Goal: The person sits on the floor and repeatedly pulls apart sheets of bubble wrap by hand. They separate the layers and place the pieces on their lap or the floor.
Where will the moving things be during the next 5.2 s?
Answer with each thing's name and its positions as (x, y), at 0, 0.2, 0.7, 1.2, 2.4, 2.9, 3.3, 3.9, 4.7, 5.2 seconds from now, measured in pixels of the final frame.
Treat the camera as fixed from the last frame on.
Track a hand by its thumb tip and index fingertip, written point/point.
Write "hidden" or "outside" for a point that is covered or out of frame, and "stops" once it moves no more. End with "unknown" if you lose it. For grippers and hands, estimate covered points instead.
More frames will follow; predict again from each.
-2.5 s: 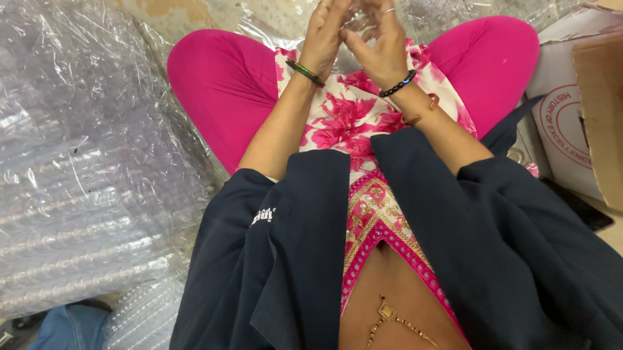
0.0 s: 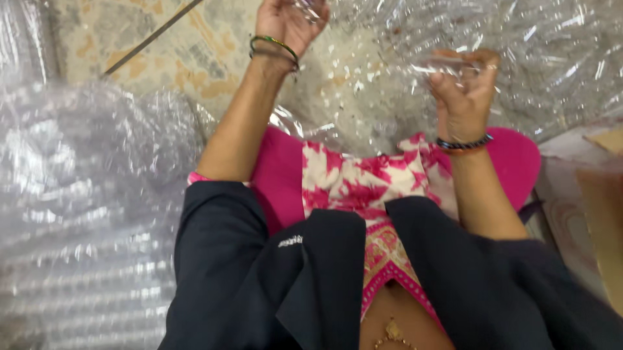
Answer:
stack of clear plastic shells: (308, 9) (346, 58) (375, 118) (362, 106) (390, 163) (352, 108) (383, 144) (397, 155) (383, 141) (387, 126)
clear plastic shell: (448, 69) (431, 100) (411, 151) (451, 134) (397, 180) (404, 151) (404, 127) (400, 168) (387, 149) (442, 122)
left hand: outside (319, 34)/(341, 43) (381, 123)/(388, 101) (363, 111)/(357, 76) (379, 148)/(407, 136) (331, 98)/(350, 89) (357, 149)/(359, 99) (377, 139)/(402, 119) (360, 113)/(380, 118) (366, 126)/(392, 105)
right hand: (435, 81)/(470, 56) (418, 110)/(467, 84) (394, 163)/(427, 145) (460, 153)/(450, 133) (418, 172)/(385, 163) (401, 164)/(405, 137) (404, 131)/(407, 109) (423, 156)/(384, 154) (396, 173)/(392, 145) (470, 103)/(458, 100)

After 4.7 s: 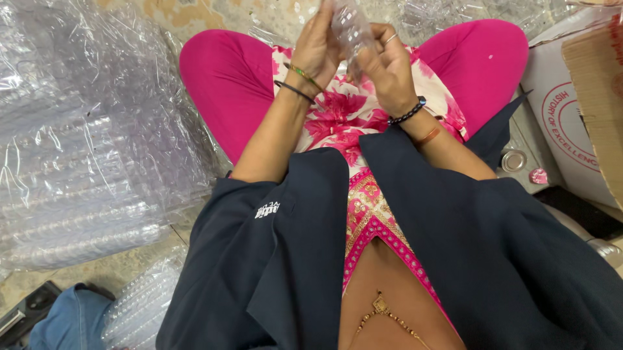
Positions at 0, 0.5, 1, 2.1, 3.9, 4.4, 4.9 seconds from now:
stack of clear plastic shells: (350, 29) (357, 20) (351, 21) (364, 29) (354, 30) stops
clear plastic shell: (356, 39) (409, 2) (353, 26) (398, 1) (396, 5) (407, 14) (363, 19)
left hand: (325, 1)/(348, 10) (333, 16)/(360, 0) (337, 7)/outside (334, 18)/outside (359, 31)/(359, 17) (324, 13)/(357, 18) (321, 11)/(370, 17)
right hand: (365, 54)/(360, 32) outside (365, 21)/outside outside outside outside/(423, 1) (387, 2)/(373, 19)

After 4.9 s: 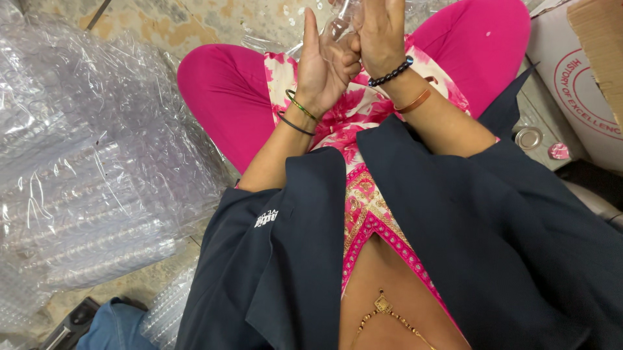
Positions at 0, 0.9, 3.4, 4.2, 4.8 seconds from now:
stack of clear plastic shells: (340, 29) (331, 17) (302, 13) outside outside
left hand: (306, 12)/(356, 10) (314, 14)/(347, 8) (322, 22)/(306, 8) (337, 5)/outside (336, 6)/outside

